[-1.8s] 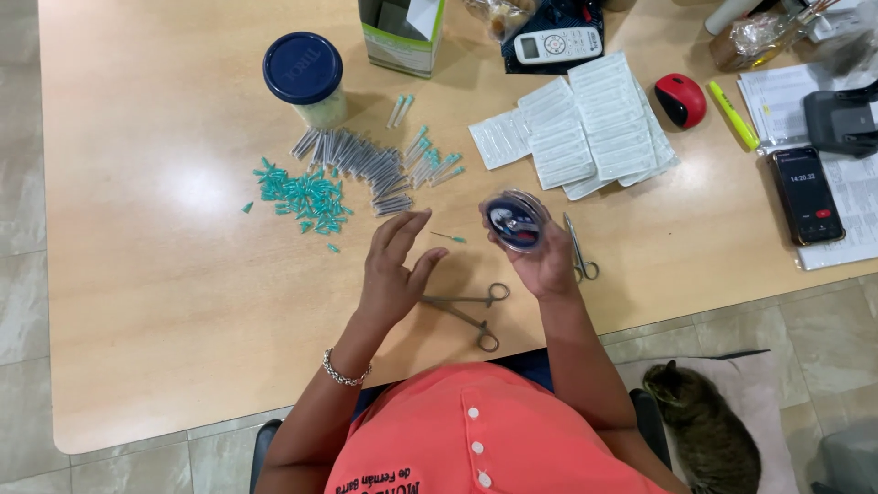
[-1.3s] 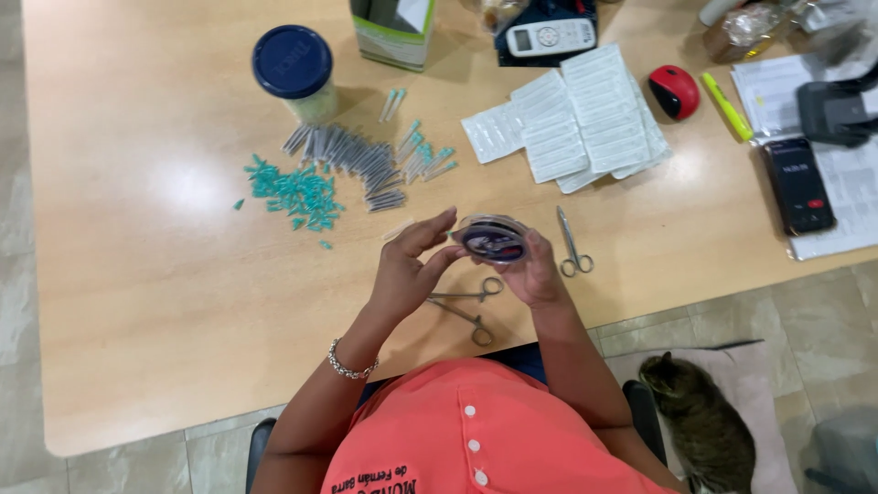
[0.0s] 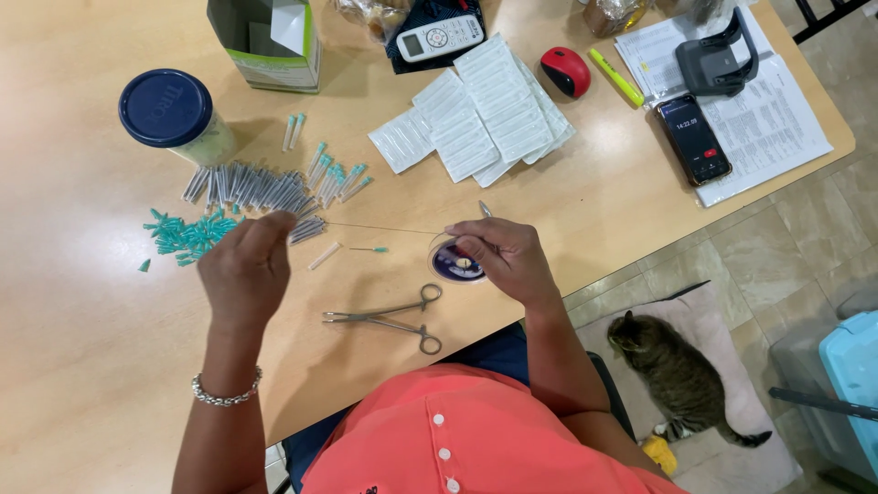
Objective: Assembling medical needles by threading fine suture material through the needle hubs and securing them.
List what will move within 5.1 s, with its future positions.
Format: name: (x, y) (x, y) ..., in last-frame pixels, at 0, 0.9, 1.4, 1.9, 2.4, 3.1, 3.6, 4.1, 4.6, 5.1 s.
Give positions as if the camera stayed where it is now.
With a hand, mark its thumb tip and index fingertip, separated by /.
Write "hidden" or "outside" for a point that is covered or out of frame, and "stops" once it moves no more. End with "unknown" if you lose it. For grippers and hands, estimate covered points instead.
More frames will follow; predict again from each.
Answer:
round thread spool with blue label: (458, 259) (473, 243) (468, 254) (463, 257) (494, 242) (466, 265) (446, 273) (438, 276) (437, 258) (441, 228)
length of fine suture thread: (373, 228) (365, 205) (399, 228) (434, 252) (384, 224) (220, 216) (174, 269) (282, 323) (261, 281) (258, 293)
small steel scissors: (486, 210) (486, 210) (486, 210) (486, 210) (486, 210) (486, 210) (486, 210) (486, 210) (490, 221) (493, 230)
left hand: (281, 223)/(291, 224) (202, 177)/(217, 196) (137, 165)/(161, 172) (429, 267)/(435, 249) (285, 228)/(292, 220) unknown
right hand: (458, 238)/(452, 230) (459, 240)/(462, 222) (451, 236)/(453, 239) (444, 237)/(447, 236) (477, 221)/(479, 209) (443, 256)/(443, 248) (429, 251)/(420, 247) (415, 264)/(413, 261) (420, 241)/(417, 235) (438, 200)/(442, 193)

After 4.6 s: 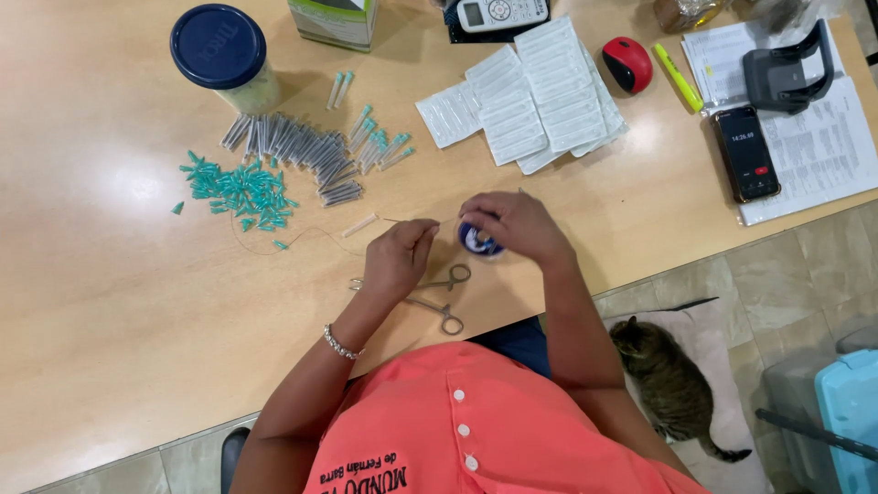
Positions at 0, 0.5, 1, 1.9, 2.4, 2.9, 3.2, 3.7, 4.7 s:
round thread spool with blue label: (480, 236) (485, 206) stops
length of fine suture thread: (302, 236) (296, 247) (292, 257) (282, 268) (269, 281) (300, 269) (303, 269) (408, 245) (407, 283)
needle with teal hub: (392, 220) (392, 220) (392, 220) (392, 220) (392, 220) (392, 220) (416, 226) (402, 196) (381, 227)
small steel scissors: (531, 204) (534, 214) (537, 223) (462, 244) (540, 229) (532, 239) stops
left hand: (438, 233)/(439, 226) (433, 229)/(435, 224) (428, 225)/(432, 223) (422, 225)/(430, 223) (381, 229)/(392, 223) (417, 280)/(422, 261) (410, 236)/(413, 223) (393, 200)/(394, 192) (378, 231)/(376, 216)
right hand: (466, 217)/(463, 210) (486, 178)/(491, 171) (543, 245)/(554, 235) (457, 252)/(459, 252) (544, 248)/(552, 241) (432, 248)/(429, 243) (442, 273)/(444, 256) (543, 212)/(551, 217) (427, 264)/(432, 260)

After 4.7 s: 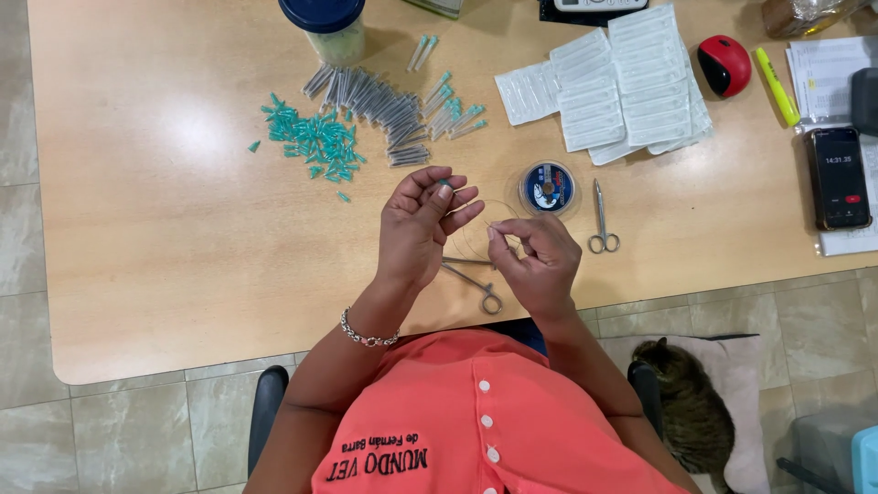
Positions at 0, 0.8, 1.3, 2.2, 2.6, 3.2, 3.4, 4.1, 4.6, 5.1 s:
length of fine suture thread: (469, 242) (493, 202) (492, 195) (493, 192) (500, 201) (497, 200) (490, 192) (582, 176) (478, 200) (519, 182)
needle with teal hub: (444, 188) (449, 187) (450, 189) (445, 186) (456, 190) (465, 201) (488, 223) (470, 216) stops
left hand: (447, 187)/(447, 172) (454, 187)/(447, 180) (456, 187)/(449, 180) (451, 187)/(442, 178) (463, 194)/(449, 174) (471, 206)/(451, 177) (488, 230)/(466, 190) (467, 220)/(466, 209) (479, 223)/(479, 215) (476, 220)/(475, 210)
right hand: (492, 227)/(500, 222) (486, 227)/(492, 226) (485, 224)/(491, 215) (486, 236)/(510, 218) (490, 235)/(509, 227) (486, 244)/(505, 226) (488, 233)/(496, 214) (667, 171)/(667, 172) (478, 211)/(479, 201) (565, 157)/(561, 152)

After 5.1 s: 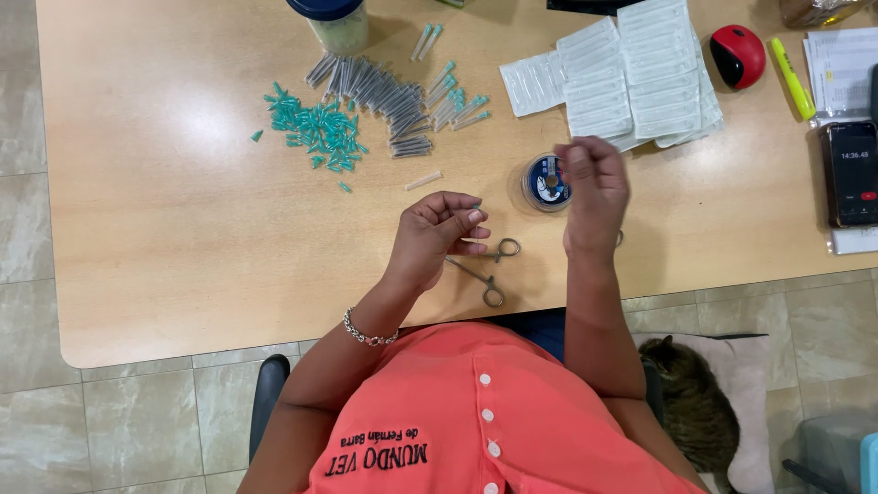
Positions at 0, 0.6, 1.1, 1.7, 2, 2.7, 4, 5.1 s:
length of fine suture thread: (521, 176) (513, 130) (519, 139) (518, 123) (500, 125) (466, 178) (470, 188) (470, 187)
needle with teal hub: (477, 210) (483, 207) (475, 197) (478, 196) (473, 194) (413, 157) (450, 166) (449, 161)
long steel forceps: (472, 266) (472, 266) (472, 266) (472, 266) (472, 266) (458, 259) (460, 230) (457, 222)
left hand: (477, 213)/(477, 203) (482, 214)/(482, 204) (478, 201)/(477, 192) (479, 201)/(477, 193) (473, 198)/(471, 190) (405, 158)/(402, 156) (435, 170)/(428, 167) (437, 169)/(438, 163)
right hand: (569, 150)/(565, 145) (493, 181)/(493, 178) (477, 184)/(480, 176) (481, 175)/(485, 171) (482, 177)/(482, 160) (492, 296)/(488, 257) (451, 294)/(454, 269) (445, 273)/(460, 274)

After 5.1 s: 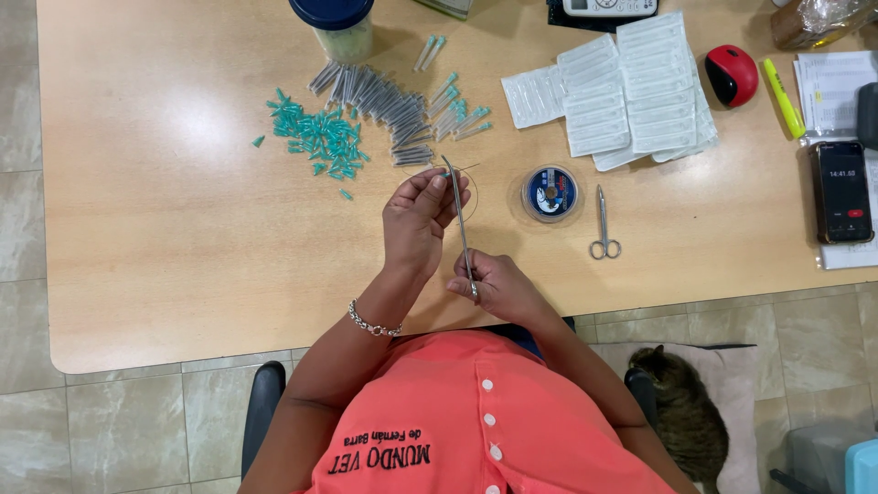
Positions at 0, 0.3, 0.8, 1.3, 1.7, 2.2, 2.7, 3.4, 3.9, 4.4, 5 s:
length of fine suture thread: (475, 196) (473, 194) (472, 197) (470, 196) (456, 189) (462, 187) (443, 183) (536, 190) (541, 192) (515, 283) (473, 227)
needle with teal hub: (454, 170) (444, 173) (454, 177) (459, 178) (409, 158) (438, 180) (487, 223) (722, 201) hidden hidden hidden
long steel forceps: (462, 231) (461, 233) (459, 232) (470, 240) (473, 268) (462, 259) (454, 271) stops
left hand: (442, 177)/(442, 172) (436, 178)/(443, 179) (443, 181)/(442, 179) (444, 180)/(448, 177) (403, 160)/(408, 157) (430, 181)/(438, 181) (479, 221)/(482, 227) (384, 185)/(388, 186) (249, 146)/(244, 137) (427, 190)/(419, 173) (459, 238)/(466, 228)
right hand: (447, 280)/(461, 282) (458, 285)/(460, 295) (439, 277)/(465, 274) (449, 305)/(464, 288) (485, 317)/(501, 270) (487, 292)/(486, 243) (484, 230)/(491, 219) (697, 198)/(698, 204) (713, 185)/(721, 199) (488, 210)/(495, 208) (478, 239)/(477, 219)

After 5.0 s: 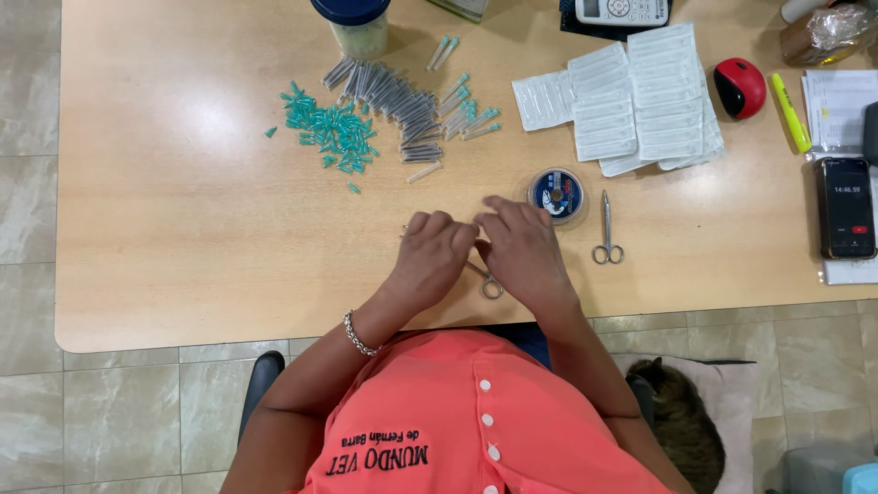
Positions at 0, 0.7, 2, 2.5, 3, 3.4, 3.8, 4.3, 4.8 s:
length of fine suture thread: (477, 226) (489, 192) (472, 192) (471, 192) (468, 193) (479, 194) (482, 194) (470, 200) (462, 185)
long steel forceps: (479, 272) (479, 272) (479, 272) (479, 272) (479, 272) (479, 272) (479, 272) (476, 258) (491, 258)
left hand: (463, 237)/(471, 227) (469, 228)/(471, 222) (475, 232)/(477, 223) (474, 231)/(475, 224) (476, 231)/(477, 223) (473, 218)/(476, 212) (477, 212)/(478, 208) (437, 176)/(439, 170) (445, 186)/(443, 180)
right hand: (482, 239)/(482, 219) (491, 211)/(478, 207) (480, 209)/(480, 213) (482, 205)/(482, 209) (484, 205)/(482, 204) (517, 227)/(521, 217) (536, 257)/(547, 233) (513, 306)/(512, 248) (529, 297)/(535, 269)

